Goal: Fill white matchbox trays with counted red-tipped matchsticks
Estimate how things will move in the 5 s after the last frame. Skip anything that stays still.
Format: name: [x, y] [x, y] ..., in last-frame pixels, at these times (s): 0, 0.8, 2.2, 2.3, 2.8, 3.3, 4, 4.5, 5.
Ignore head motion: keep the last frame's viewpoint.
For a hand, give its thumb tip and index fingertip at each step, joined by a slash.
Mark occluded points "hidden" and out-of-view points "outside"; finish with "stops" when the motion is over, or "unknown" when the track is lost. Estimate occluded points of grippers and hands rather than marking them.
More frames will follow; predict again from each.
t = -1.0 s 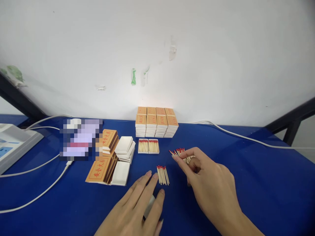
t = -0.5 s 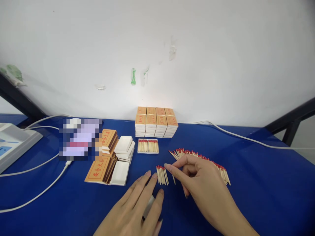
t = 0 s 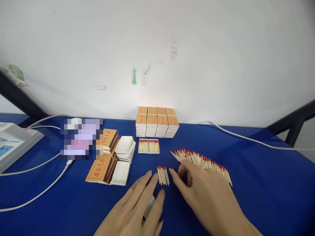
red-tipped matchstick: [174, 155] [174, 155] [167, 156] [166, 158] [174, 171] [171, 175] hidden hidden hidden
red-tipped matchstick: hidden hidden hidden hidden hidden hidden [172, 159] [173, 168] [172, 176]
right hand: [173, 168]/[180, 178] [169, 171]/[170, 177] [169, 160]/[172, 162] [171, 160]/[173, 164] [179, 174]/[182, 182] [173, 172]/[174, 180] [179, 160]/[181, 164] [178, 170]/[180, 177] [175, 173]/[176, 183]

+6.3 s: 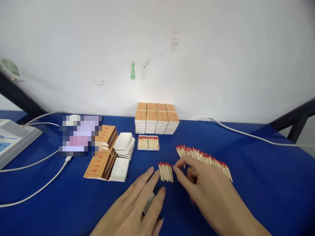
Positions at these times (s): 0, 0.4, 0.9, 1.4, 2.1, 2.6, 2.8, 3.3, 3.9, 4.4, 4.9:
red-tipped matchstick: hidden [178, 154] [172, 160] [173, 174] hidden hidden hidden hidden hidden hidden hidden
red-tipped matchstick: hidden hidden hidden hidden [174, 160] [173, 175] [175, 178] [173, 178] [170, 173] hidden hidden
red-tipped matchstick: hidden hidden hidden hidden hidden hidden hidden hidden hidden [179, 155] [173, 167]
right hand: [175, 167]/[176, 175] [181, 158]/[178, 154] [177, 161]/[178, 167] [175, 170]/[179, 180] [182, 166]/[182, 171] [183, 180]/[181, 186] [181, 176]/[180, 185] [176, 173]/[177, 181] [176, 166]/[174, 174] [189, 166]/[189, 171] [179, 172]/[182, 183]

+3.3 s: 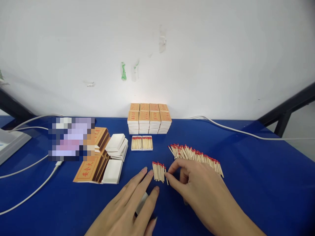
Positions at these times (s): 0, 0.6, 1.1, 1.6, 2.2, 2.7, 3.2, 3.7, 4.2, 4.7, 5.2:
red-tipped matchstick: hidden hidden [171, 154] [165, 166] [165, 171] [165, 171] [165, 171] [165, 171] [165, 171] hidden hidden
red-tipped matchstick: hidden hidden hidden hidden hidden [164, 150] [163, 150] [169, 167] [166, 171] hidden hidden
right hand: [169, 172]/[170, 180] [169, 165]/[168, 173] [182, 165]/[182, 169] [172, 170]/[175, 181] [174, 159]/[173, 161] [170, 157]/[172, 158] [169, 151]/[170, 157] [176, 169]/[177, 177] [168, 170]/[171, 176] [176, 157]/[176, 152] [180, 157]/[180, 155]

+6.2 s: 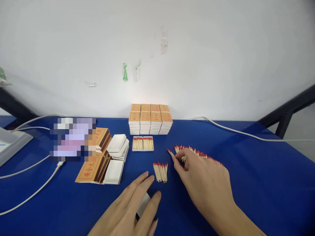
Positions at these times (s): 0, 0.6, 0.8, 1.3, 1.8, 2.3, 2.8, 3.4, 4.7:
few red-tipped matchsticks: [171, 155] [167, 165] [162, 169] [165, 173] hidden hidden hidden hidden hidden
red-tipped matchstick: hidden [172, 154] [172, 154] [172, 154] [172, 154] [172, 154] [171, 159] [167, 172] hidden
right hand: [178, 158]/[179, 162] [168, 166]/[173, 175] [163, 169]/[169, 182] [169, 167]/[172, 170] [162, 182]/[157, 162] [170, 163]/[169, 157] [177, 162]/[179, 168] [169, 175]/[172, 183] [177, 160]/[180, 164]

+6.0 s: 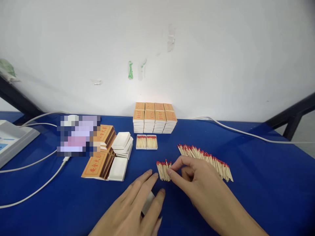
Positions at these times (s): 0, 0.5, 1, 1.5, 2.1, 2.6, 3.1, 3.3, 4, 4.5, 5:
red-tipped matchstick: hidden hidden [180, 151] [177, 154] [174, 160] [170, 168] hidden hidden hidden hidden hidden
right hand: [167, 166]/[173, 181] [169, 166]/[175, 180] [183, 156]/[181, 153] [181, 159]/[179, 155] [179, 163]/[182, 171] [173, 164]/[176, 177] [176, 163]/[163, 159] [182, 155]/[178, 151] [187, 155]/[190, 158] [185, 157]/[186, 160] [186, 155]/[188, 158]

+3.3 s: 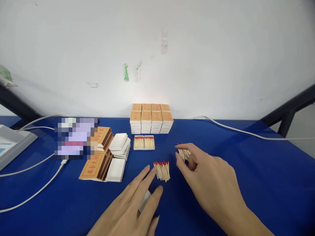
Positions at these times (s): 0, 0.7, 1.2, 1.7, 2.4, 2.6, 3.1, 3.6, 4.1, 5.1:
red-tipped matchstick: hidden [178, 152] [176, 152] [179, 151] [167, 168] hidden hidden hidden hidden hidden
red-tipped matchstick: hidden hidden [170, 153] [170, 153] [170, 153] [170, 153] [168, 154] [172, 155] [164, 169] hidden
left hand: [146, 206]/[160, 187] [147, 206]/[160, 188] [148, 205]/[161, 188] [147, 205]/[161, 188] [145, 207]/[156, 192] [142, 211]/[157, 197] [139, 210]/[158, 195] [138, 207]/[157, 194] [142, 206]/[158, 194] [145, 202]/[160, 191]
right hand: [179, 155]/[175, 151] [185, 154]/[187, 158] [182, 157]/[184, 160] [183, 155]/[185, 158] [170, 164]/[173, 173] [179, 155]/[182, 157] [174, 156]/[177, 158] [177, 159]/[179, 165] [166, 170]/[172, 183] [170, 165]/[159, 164]

